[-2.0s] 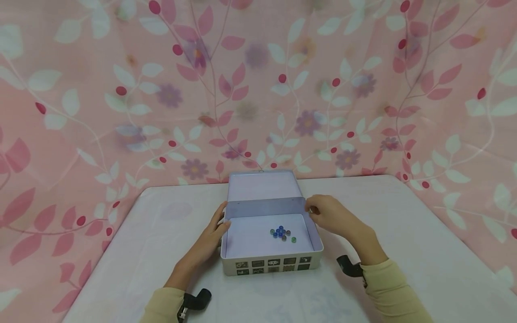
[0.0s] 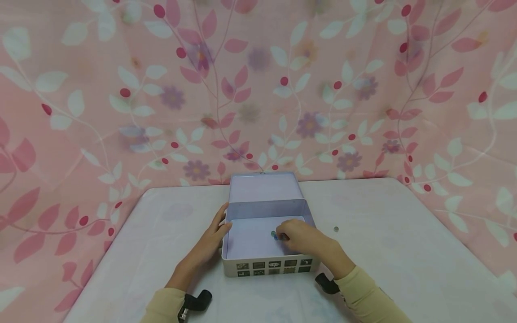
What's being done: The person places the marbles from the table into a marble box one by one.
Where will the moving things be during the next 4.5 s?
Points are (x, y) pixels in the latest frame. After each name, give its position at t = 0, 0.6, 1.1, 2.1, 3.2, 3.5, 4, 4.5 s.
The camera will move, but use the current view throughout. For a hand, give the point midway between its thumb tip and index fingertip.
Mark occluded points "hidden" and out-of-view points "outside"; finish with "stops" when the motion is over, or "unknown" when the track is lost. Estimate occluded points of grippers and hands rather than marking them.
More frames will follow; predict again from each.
blue-gray glass marble: (280, 236) (281, 235) (284, 233) (289, 229) stops
right hand: (280, 243) (279, 240) (282, 234) (304, 216) (328, 218) (333, 222) (336, 227) (336, 228)

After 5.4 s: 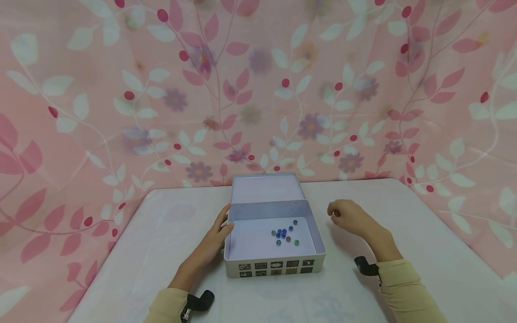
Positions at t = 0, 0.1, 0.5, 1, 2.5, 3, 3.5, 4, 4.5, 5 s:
greenish glass marble: (332, 215) (331, 214) (325, 213) (316, 215) (291, 233) (288, 238) (289, 239) stops
right hand: (331, 217) (329, 217) (324, 216) (314, 218) (288, 239) (287, 242) (288, 243) (288, 243) (289, 240) (294, 231)

